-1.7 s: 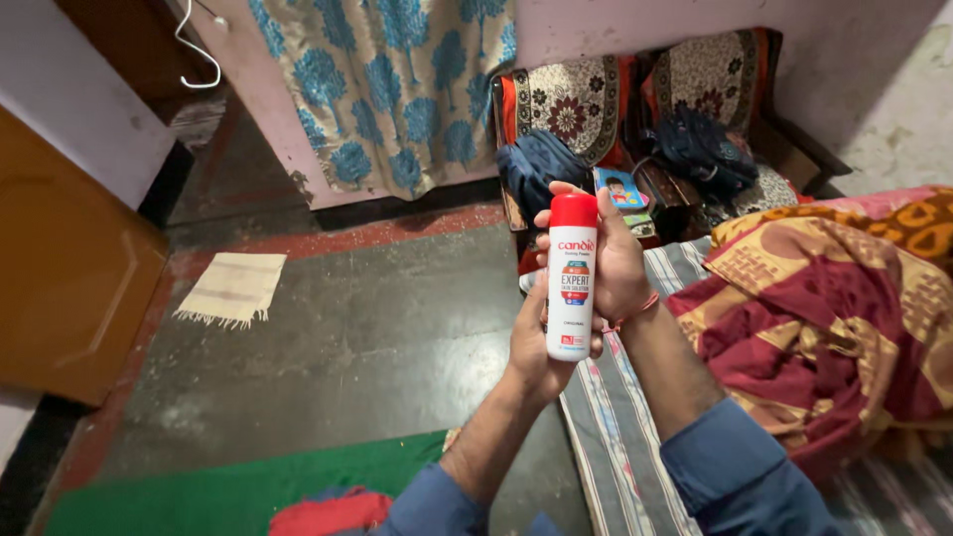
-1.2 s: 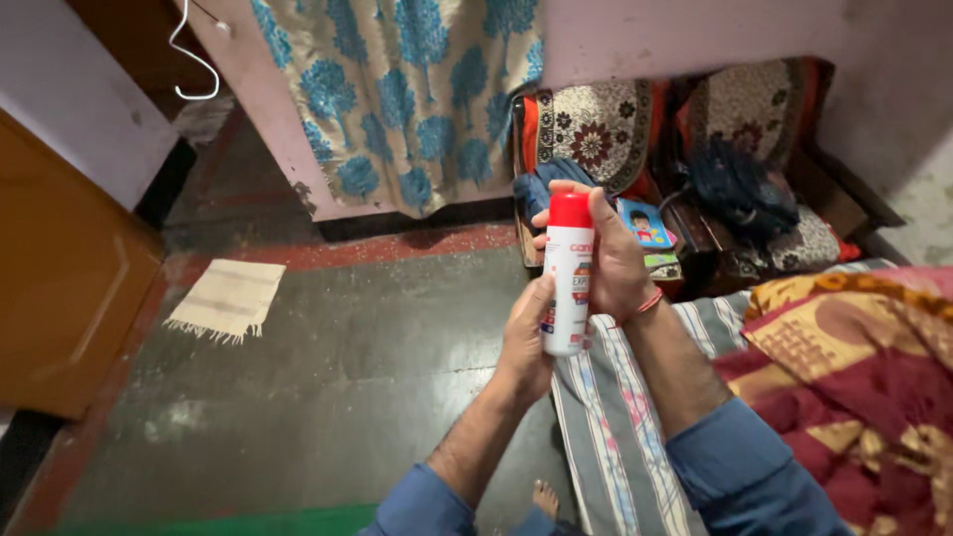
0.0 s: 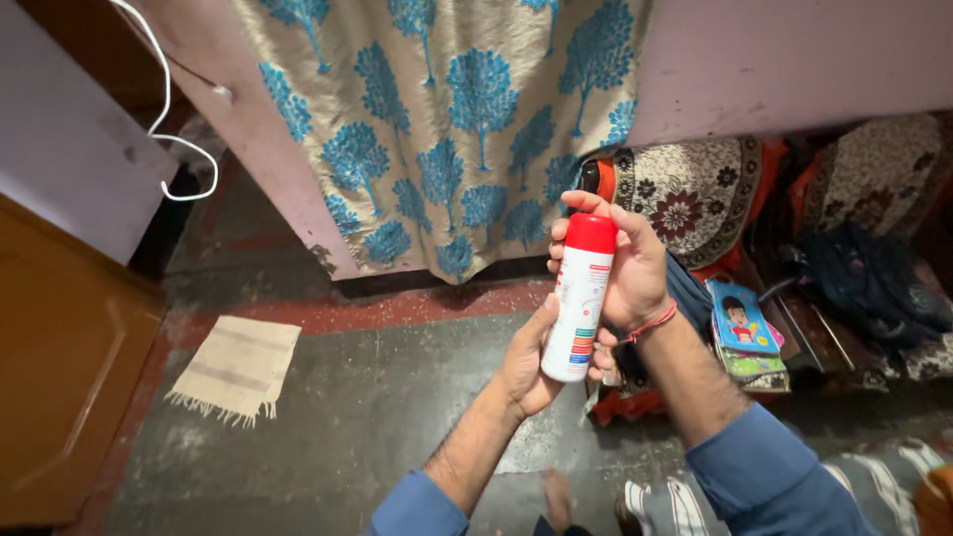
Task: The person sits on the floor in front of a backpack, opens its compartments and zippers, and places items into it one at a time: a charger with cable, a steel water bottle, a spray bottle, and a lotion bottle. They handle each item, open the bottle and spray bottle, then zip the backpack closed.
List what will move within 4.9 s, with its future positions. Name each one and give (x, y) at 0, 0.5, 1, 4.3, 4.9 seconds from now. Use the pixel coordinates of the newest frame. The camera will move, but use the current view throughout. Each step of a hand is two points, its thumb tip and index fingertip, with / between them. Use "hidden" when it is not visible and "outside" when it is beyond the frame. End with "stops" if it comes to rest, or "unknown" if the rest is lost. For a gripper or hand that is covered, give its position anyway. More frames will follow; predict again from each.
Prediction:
white bottle with red cap: (579, 298) (443, 241) (289, 248) (355, 164) (347, 148)
beige curtain with blue tree print: (447, 127) (447, 127) (447, 127) (452, 117) (438, 46)
left hand: (547, 293)/(601, 314) (419, 251)/(462, 252) (298, 253)/(303, 250) (376, 181)/(355, 163) (355, 188)/(361, 186)
right hand: (621, 205)/(570, 196) (436, 148)/(406, 173) (264, 163)/(249, 194) (396, 77)/(399, 64) (383, 179)/(382, 181)

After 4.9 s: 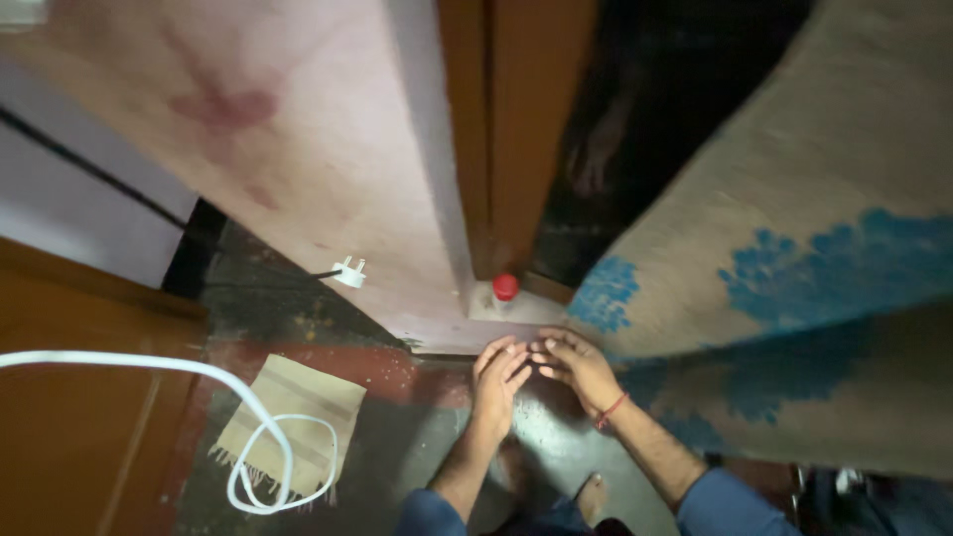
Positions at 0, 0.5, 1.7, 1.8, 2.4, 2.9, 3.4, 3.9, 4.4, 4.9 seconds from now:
left hand: (508, 350)/(511, 335) (820, 453)/(852, 447) unknown
right hand: (555, 345)/(545, 335) (927, 501)/(886, 462) unknown

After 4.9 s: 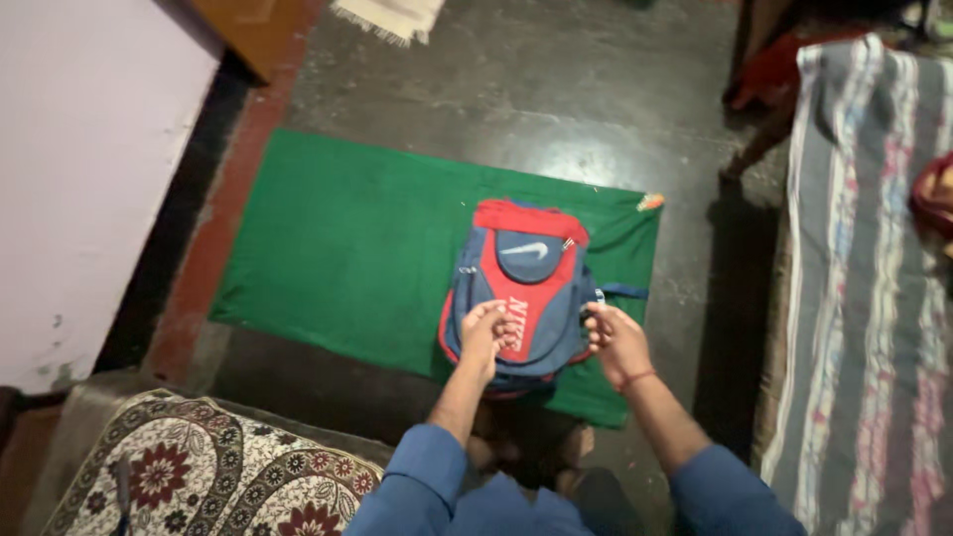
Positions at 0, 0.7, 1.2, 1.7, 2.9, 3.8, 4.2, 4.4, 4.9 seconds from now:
blue and red Nike backpack: (521, 295) (521, 295) (526, 303) (511, 337) (512, 309) stops
pink Vaseline lotion bottle: hidden hidden hidden (518, 323) (531, 380) (488, 390) (509, 348) (520, 299) (488, 253)
left hand: (504, 304)/(507, 299) (485, 337)/(476, 317) (478, 332)/(474, 308) (493, 303)/(492, 298) (507, 350)/(533, 360) (476, 356)/(514, 369) (494, 326)/(527, 338) (503, 284)/(537, 298) (468, 242)/(515, 252)
right hand: (601, 305)/(587, 302) (563, 339)/(576, 333) (562, 343)/(581, 322) (562, 325)/(559, 311) (554, 367)/(558, 343) (511, 355)/(497, 326) (532, 298)/(518, 292) (551, 246)/(528, 251) (506, 211)/(488, 190)

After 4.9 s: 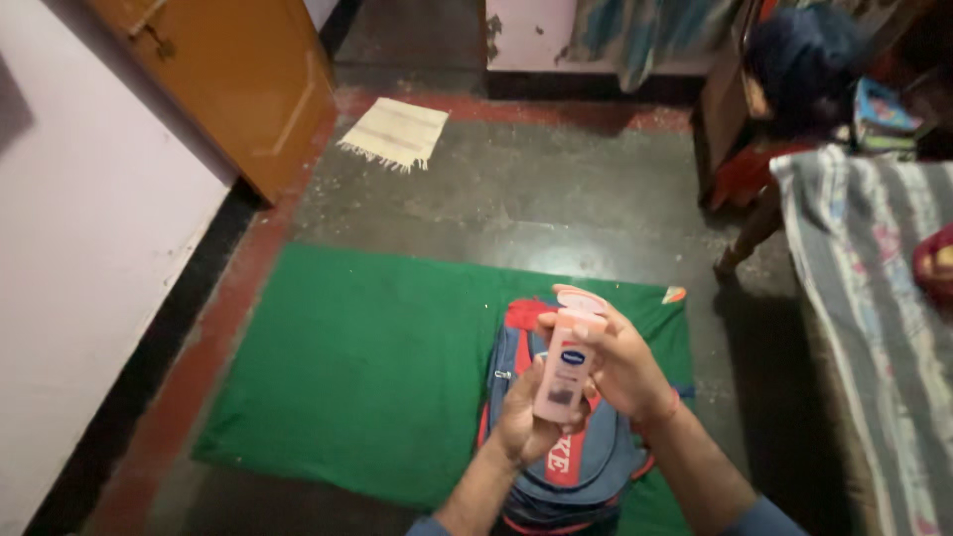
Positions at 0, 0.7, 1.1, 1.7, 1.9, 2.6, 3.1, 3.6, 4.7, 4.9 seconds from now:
pink Vaseline lotion bottle: (567, 365) (445, 327) (357, 333) outside outside outside outside outside outside outside
left hand: (530, 354)/(581, 362) (419, 318)/(481, 305) (326, 336)/(391, 304) outside outside outside outside outside outside outside
right hand: (586, 317)/(558, 296) (478, 265)/(447, 246) (374, 265)/(347, 270) outside outside outside outside outside outside outside

